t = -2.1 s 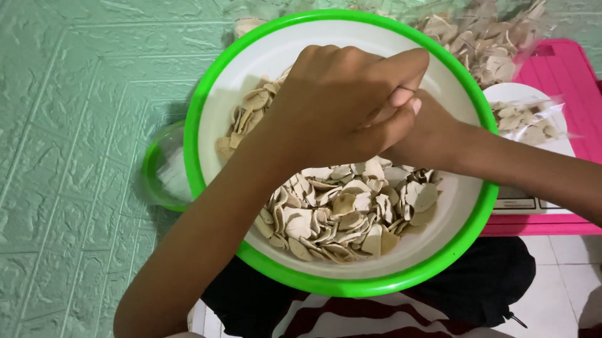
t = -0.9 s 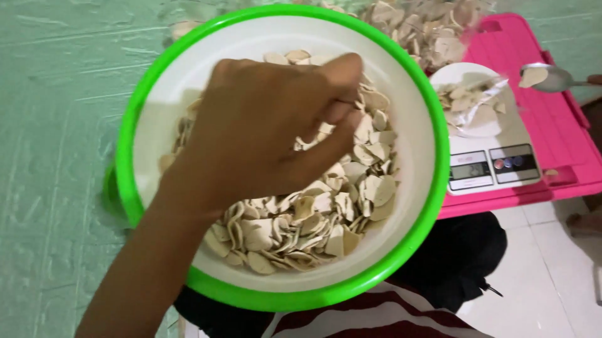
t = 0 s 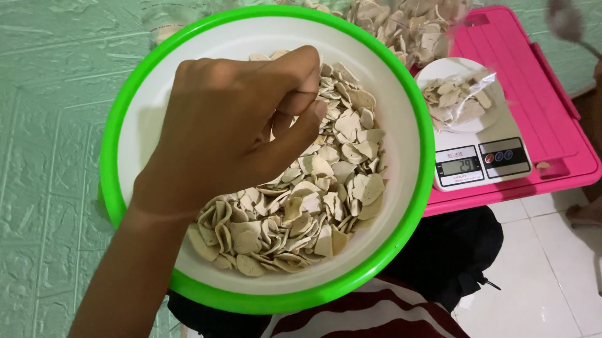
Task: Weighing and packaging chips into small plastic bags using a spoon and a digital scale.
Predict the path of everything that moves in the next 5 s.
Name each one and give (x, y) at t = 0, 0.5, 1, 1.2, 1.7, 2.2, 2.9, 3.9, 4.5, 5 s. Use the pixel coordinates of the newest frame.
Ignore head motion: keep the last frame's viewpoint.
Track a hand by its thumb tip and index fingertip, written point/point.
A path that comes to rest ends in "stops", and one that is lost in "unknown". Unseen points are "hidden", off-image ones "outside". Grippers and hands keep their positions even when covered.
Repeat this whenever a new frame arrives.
white basin with green rim, filled with chips: (267, 160) (267, 160) (267, 160) (267, 160) (267, 160) (267, 160) (267, 160) (266, 165) (342, 124) (318, 128)
metal spoon: hidden (524, 49) (510, 45) (545, 25) (510, 22) (472, 15) hidden hidden hidden (479, 213)
small clear plastic bag filled with chips: (459, 98) (459, 98) (456, 99) (507, 64) (520, 13) outside outside hidden hidden hidden
left hand: (317, 102)/(287, 119) (312, 102)/(280, 116) (313, 102)/(282, 113) (311, 110)/(283, 120) (315, 110)/(304, 96) (317, 107)/(302, 105) (315, 112)/(298, 110) outside (178, 185)/(150, 178) (154, 185)/(144, 180)

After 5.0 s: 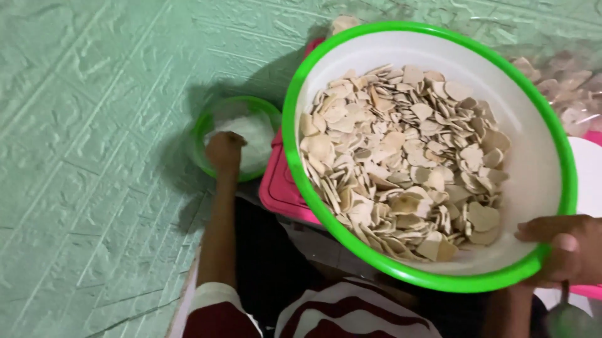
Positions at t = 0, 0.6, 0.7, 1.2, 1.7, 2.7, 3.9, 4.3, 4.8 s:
white basin with green rim, filled with chips: (429, 157) (430, 160) (430, 159) (463, 178) stops
metal spoon: (564, 302) outside outside outside outside outside (522, 139) (499, 150) hidden
small clear plastic bag with red print: hidden (217, 103) (200, 61) (515, 119) (555, 118) (549, 55) (444, 23) (444, 23) (439, 32)
left hand: (244, 147)/(238, 140) (216, 106)/(207, 112) (196, 74)/(187, 82) (534, 72)/(508, 52) (564, 73)/(532, 91) (571, 114)/outside outside outside outside
right hand: (567, 233)/(531, 234) (575, 233)/(531, 234) (583, 224)/(533, 236) (574, 108)/(566, 64) (555, 138)/(578, 123) (587, 129)/(552, 29) (566, 159)/(538, 132) (530, 154)/(510, 152) (469, 140)/(454, 134)

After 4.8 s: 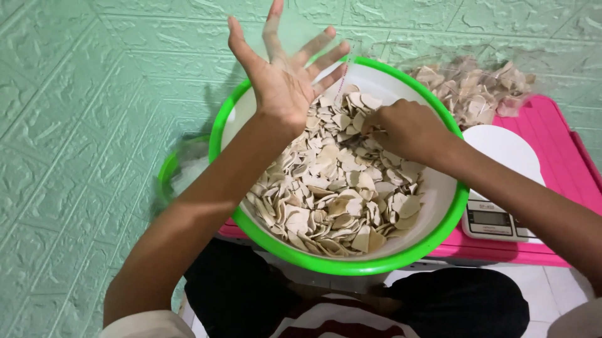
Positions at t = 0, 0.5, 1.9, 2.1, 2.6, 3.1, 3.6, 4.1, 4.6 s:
metal spoon: hidden hidden (398, 122) (407, 75) (412, 25) (348, 103) (353, 120) (346, 148) (346, 164)
small clear plastic bag with red print: (310, 52) (321, 57) (326, 60) (325, 57) (302, 54) (302, 55) (310, 59) (317, 60) (321, 63)
spoonful of beige chips: hidden hidden (365, 126) (364, 81) (290, 57) (283, 53) (287, 53) (292, 52) (294, 50)
left hand: (228, 30)/outside (238, 31)/(288, 6) (248, 26)/(299, 6) (257, 25)/(302, 12) (254, 37)/(278, 28) (252, 39)/(292, 35) (257, 38)/(301, 31) (261, 36)/(301, 26) (260, 34)/(302, 24)
right hand: (382, 135)/(370, 132) (373, 129)/(370, 129) (442, 117)/(423, 112) (453, 72)/(432, 66) (463, 20)/(455, 11) (373, 99)/(364, 95) (367, 118)/(355, 117) (358, 149)/(345, 151) (370, 152)/(356, 152)

